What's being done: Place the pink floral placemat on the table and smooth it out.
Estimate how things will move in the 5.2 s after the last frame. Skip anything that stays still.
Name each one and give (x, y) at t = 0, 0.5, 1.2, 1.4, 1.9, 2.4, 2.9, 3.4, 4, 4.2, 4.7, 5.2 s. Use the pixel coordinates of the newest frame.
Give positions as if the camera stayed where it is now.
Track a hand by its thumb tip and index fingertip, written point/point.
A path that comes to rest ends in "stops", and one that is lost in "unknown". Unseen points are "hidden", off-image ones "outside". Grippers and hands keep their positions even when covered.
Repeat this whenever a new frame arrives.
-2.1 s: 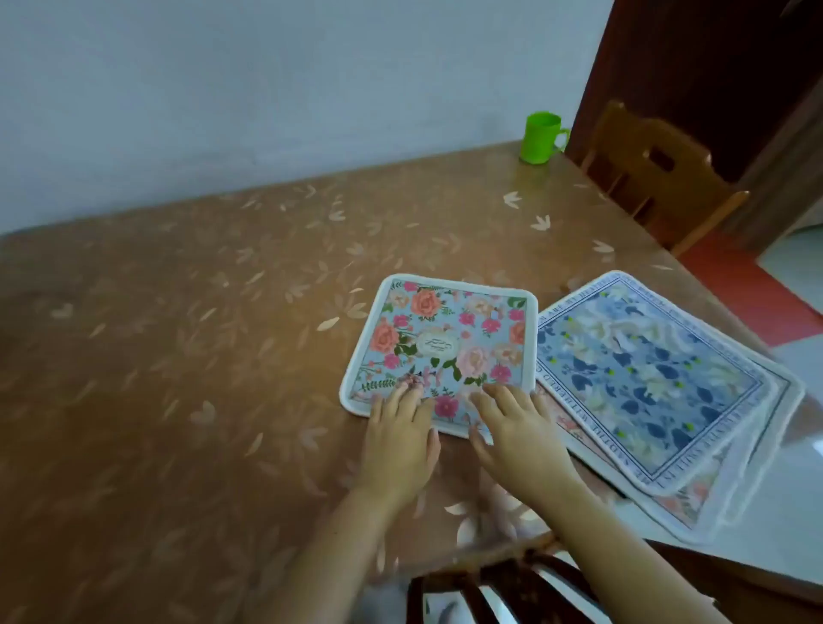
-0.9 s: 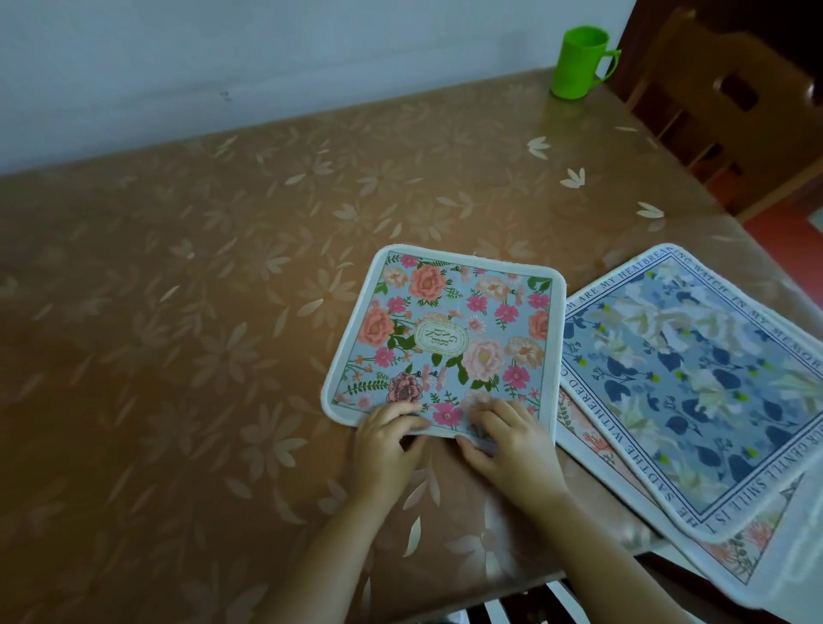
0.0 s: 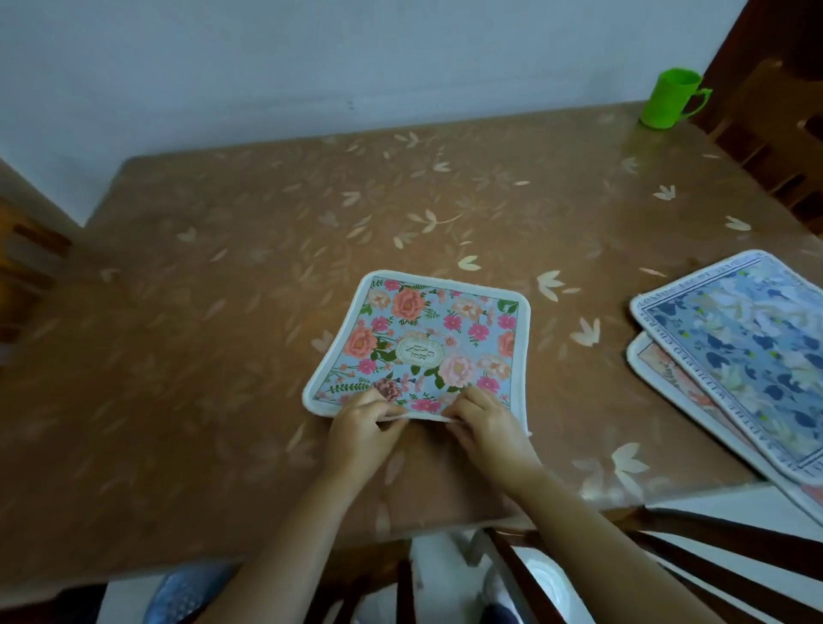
pink rose placemat with light blue background: (420, 350) (258, 395) (268, 402) (272, 407) (287, 407) (293, 414) (319, 419) (328, 420) (273, 395) (274, 394) (275, 396) (265, 408)
left hand: (406, 421)/(401, 413) (251, 483)/(242, 477) (255, 492)/(252, 490) (274, 488)/(272, 489) (246, 513)/(234, 514) (276, 514)/(272, 508) (304, 490)/(303, 486) (280, 490)/(274, 488) (236, 499)/(229, 492) (223, 507)/(221, 497) (229, 498)/(222, 496) (231, 521)/(221, 523)
right hand: (448, 415)/(447, 409) (290, 463)/(296, 459) (306, 485)/(304, 476) (284, 487)/(284, 483) (331, 479)/(327, 474) (330, 504)/(322, 501) (353, 510)/(354, 500) (348, 497)/(348, 497) (305, 479)/(304, 474) (306, 489)/(307, 478) (313, 489)/(315, 484) (311, 502)/(317, 493)

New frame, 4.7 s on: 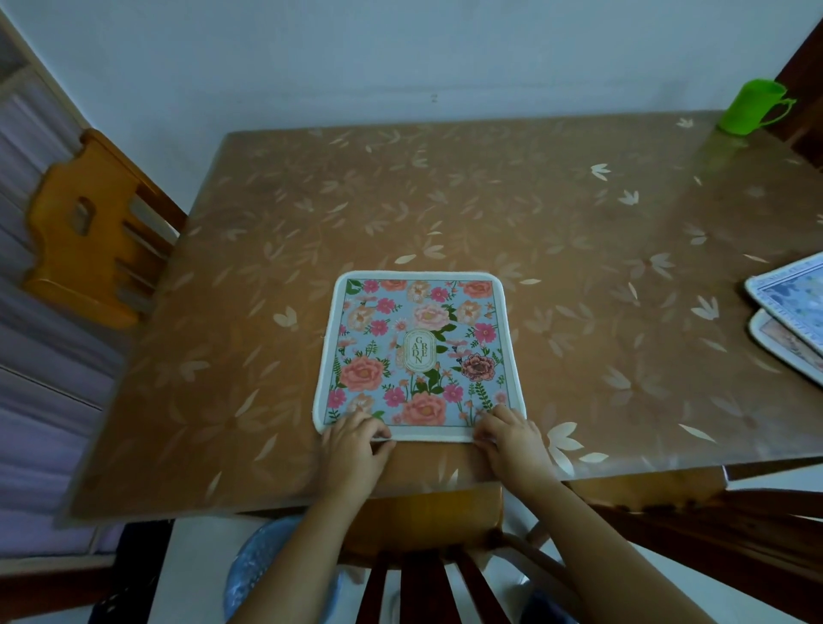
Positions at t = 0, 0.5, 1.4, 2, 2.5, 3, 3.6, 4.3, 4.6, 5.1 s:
left hand: (393, 437)/(388, 436) (397, 459)/(390, 459) (394, 461)/(388, 461) (412, 450)/(409, 410) (409, 350)/(402, 318) (393, 309)/(381, 283) (398, 386)/(386, 348) (431, 432)/(417, 423) (468, 466)/(458, 435) outside/(807, 472)
right hand: (477, 432)/(474, 429) (479, 443)/(480, 436) (485, 449)/(489, 442) (444, 447)/(450, 402) (413, 358)/(416, 317) (425, 311)/(442, 280) (449, 385)/(461, 344) (443, 430)/(452, 390) (502, 435)/(504, 397) outside

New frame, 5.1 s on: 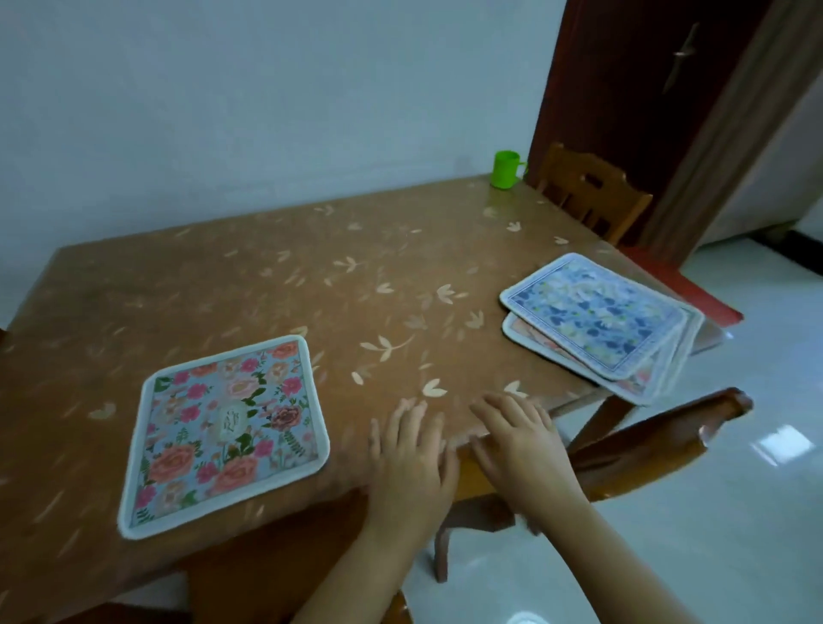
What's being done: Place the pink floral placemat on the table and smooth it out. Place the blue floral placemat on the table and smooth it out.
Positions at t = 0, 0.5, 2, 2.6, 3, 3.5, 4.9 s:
blue floral placemat with lettered border: (593, 310) (593, 310) (593, 310) (593, 310) (587, 308) (583, 299) (469, 522)
left hand: (448, 445)/(440, 420) (650, 451)/(647, 423) (628, 359)/(618, 352) (639, 372)/(625, 352) (633, 348)/(630, 346) (619, 332)/(618, 329) (489, 615)/(505, 616)
right hand: (472, 442)/(470, 407) (704, 446)/(709, 413) (652, 363)/(642, 340) (647, 360)/(639, 340) (650, 350)/(647, 336) (657, 322)/(652, 316) (563, 522)/(574, 525)

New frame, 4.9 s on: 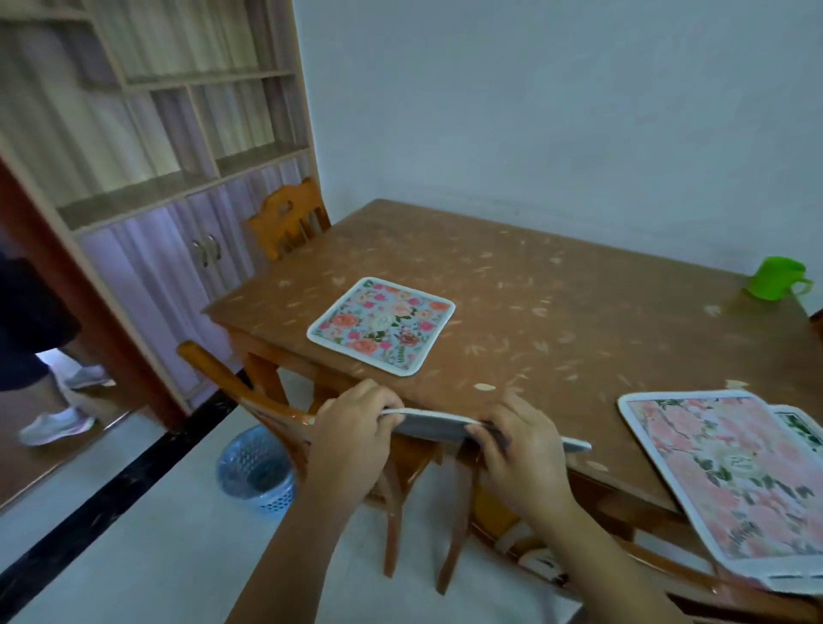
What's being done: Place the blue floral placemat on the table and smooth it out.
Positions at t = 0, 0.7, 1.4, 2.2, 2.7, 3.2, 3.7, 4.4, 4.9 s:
blue floral placemat with lettered border: (444, 426) (297, 383) (245, 319) (131, 277) (174, 242) (236, 212) (262, 206) (315, 190) (395, 166)
left hand: (398, 408)/(403, 411) (224, 352)/(227, 358) (165, 260)/(165, 257) (79, 224)/(78, 222) (146, 187)/(144, 184) (212, 164)/(209, 161) (267, 153)/(265, 150) (334, 138)/(332, 134) (386, 140)/(385, 136)
right hand: (476, 421)/(480, 427) (293, 356)/(289, 357) (215, 250)/(215, 247) (110, 222)/(108, 222) (167, 189)/(164, 189) (227, 172)/(225, 171) (272, 159)/(270, 159) (332, 143)/(330, 143) (383, 149)/(381, 148)

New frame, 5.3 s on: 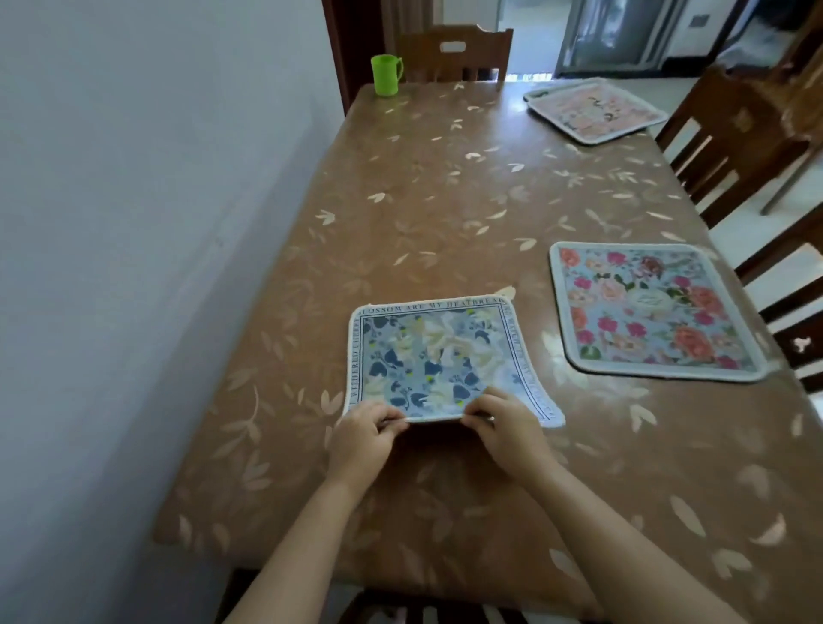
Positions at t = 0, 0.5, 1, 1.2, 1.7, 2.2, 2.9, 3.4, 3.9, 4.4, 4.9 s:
blue floral placemat with lettered border: (440, 362) (433, 392) (418, 392) (417, 392) (395, 388) (377, 389) (359, 396) (362, 398) (428, 411) stops
left hand: (405, 424)/(404, 421) (390, 477)/(390, 469) (361, 467)/(361, 460) (366, 481)/(367, 472) (391, 483)/(391, 475) (318, 476)/(321, 469) (331, 493)/(332, 487) (309, 498)/(312, 490) (357, 502)/(361, 501) (354, 510)/(356, 508) (363, 524)/(353, 521)
right hand: (464, 416)/(468, 417) (447, 483)/(450, 478) (487, 502)/(488, 492) (483, 494)/(480, 489) (412, 483)/(415, 482) (414, 476)/(408, 465) (346, 490)/(352, 484) (418, 475)/(414, 471) (469, 509)/(466, 508) (496, 521)/(494, 515) (489, 524)/(495, 524)

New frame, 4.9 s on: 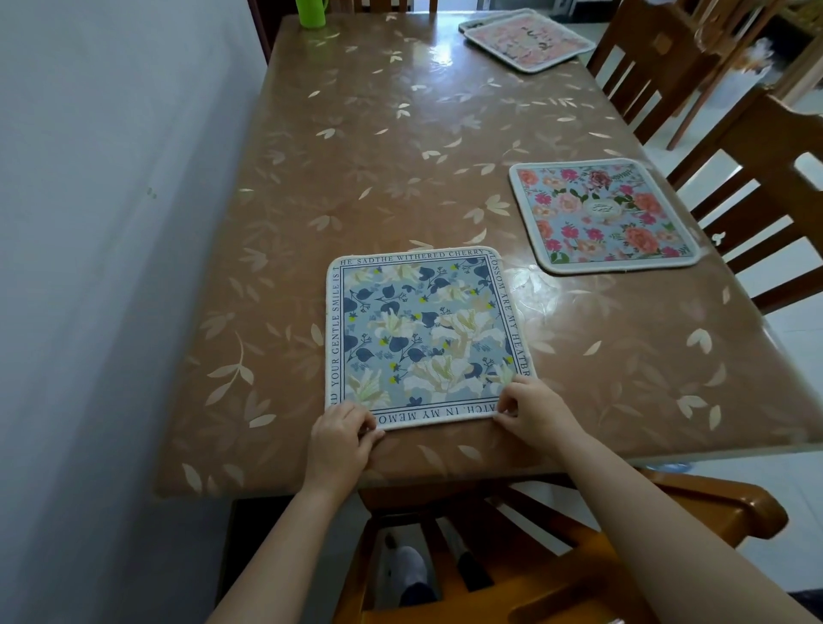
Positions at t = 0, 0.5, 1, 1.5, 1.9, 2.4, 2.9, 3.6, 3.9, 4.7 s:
blue floral placemat with lettered border: (424, 331) (426, 345) stops
left hand: (379, 435)/(371, 431) (376, 452)/(366, 448) (368, 458)/(361, 453) (365, 460)/(359, 455) (371, 459)/(365, 438) (406, 397)/(398, 354) (405, 313)/(395, 278) (408, 382)/(396, 334) (418, 418)/(399, 368) (550, 419)/(542, 376)
right hand: (496, 412)/(502, 411) (501, 432)/(502, 432) (509, 436)/(512, 436) (509, 438)/(509, 439) (501, 438)/(500, 422) (439, 422)/(433, 370) (424, 326)/(419, 284) (459, 390)/(457, 342) (448, 416)/(462, 364) (599, 398)/(594, 357)

